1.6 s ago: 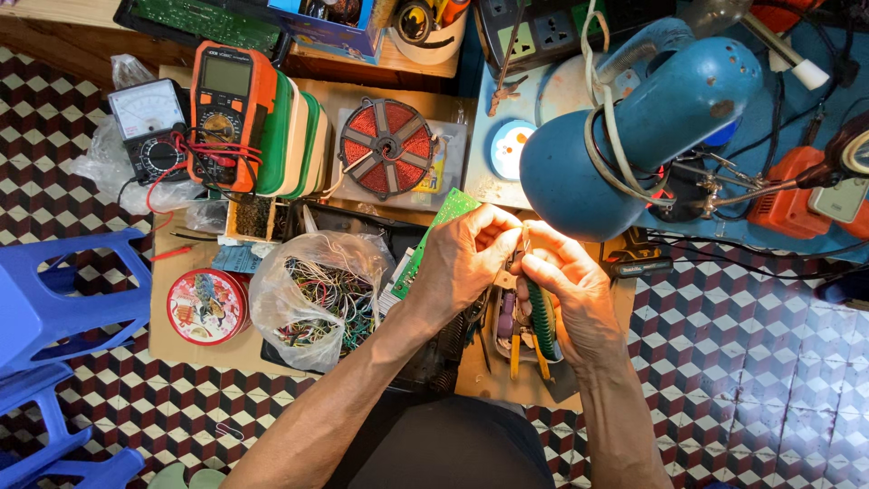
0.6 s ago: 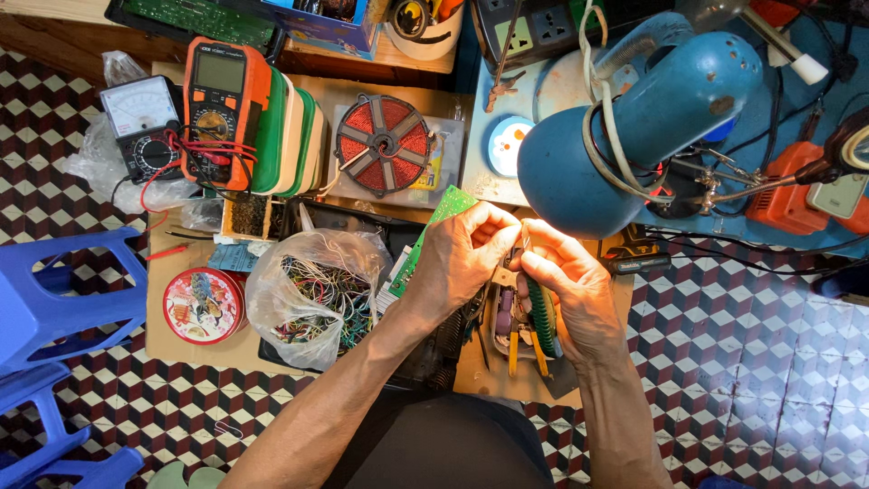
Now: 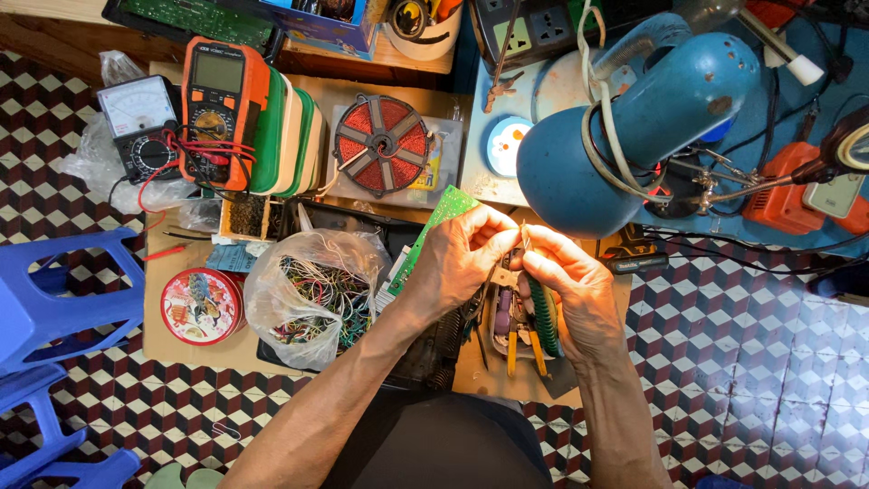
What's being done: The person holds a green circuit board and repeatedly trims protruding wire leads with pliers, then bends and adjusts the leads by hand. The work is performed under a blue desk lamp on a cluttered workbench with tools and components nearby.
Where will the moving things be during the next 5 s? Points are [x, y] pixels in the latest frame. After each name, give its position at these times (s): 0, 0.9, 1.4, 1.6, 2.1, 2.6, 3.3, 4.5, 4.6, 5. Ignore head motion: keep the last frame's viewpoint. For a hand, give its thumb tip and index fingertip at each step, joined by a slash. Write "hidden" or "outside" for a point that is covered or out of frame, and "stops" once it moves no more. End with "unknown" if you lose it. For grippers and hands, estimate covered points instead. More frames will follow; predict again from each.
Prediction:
green-handled cutting tool: [540, 307] [539, 305] [542, 305] [551, 305] [555, 315] [528, 319] [530, 316] [551, 316] [551, 319] [533, 311]
left hand: [513, 233]/[512, 235] [510, 227]/[512, 232] [511, 229]/[512, 233] [511, 225]/[514, 229] [503, 219]/[506, 220] [500, 218]/[509, 216] [501, 220]/[512, 223] [512, 234]/[516, 225] stops
right hand: [532, 259]/[524, 230] [534, 258]/[523, 222] [540, 257]/[526, 227] [556, 250]/[541, 222] [564, 254]/[541, 226] [535, 237]/[519, 236] [528, 237]/[518, 238] [569, 259]/[546, 239] [564, 254]/[535, 233] [523, 258]/[522, 221]

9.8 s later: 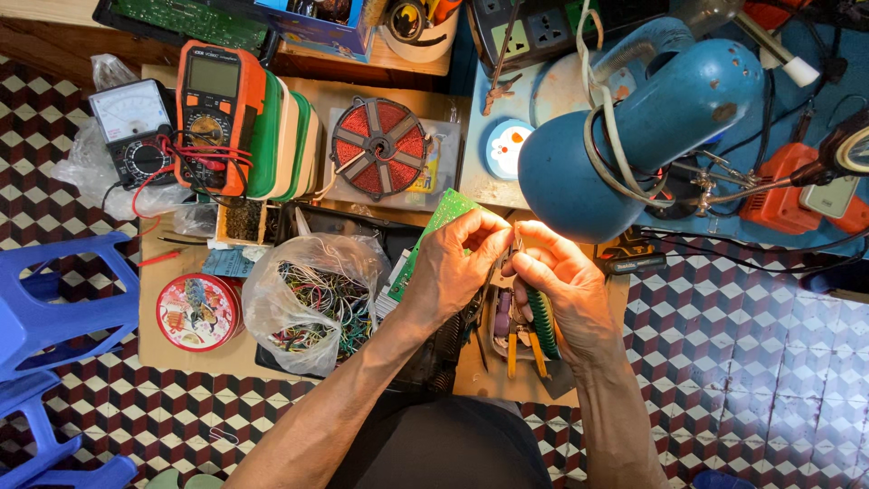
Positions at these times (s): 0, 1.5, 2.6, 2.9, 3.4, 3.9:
green-handled cutting tool: [538, 310] [544, 308] [544, 310] [544, 311] [545, 311] [559, 305]
right hand: [523, 259]/[518, 227] [533, 259]/[529, 223] [524, 263]/[520, 231] [524, 262]/[520, 232] [525, 260]/[520, 232] [557, 247]/[546, 229]

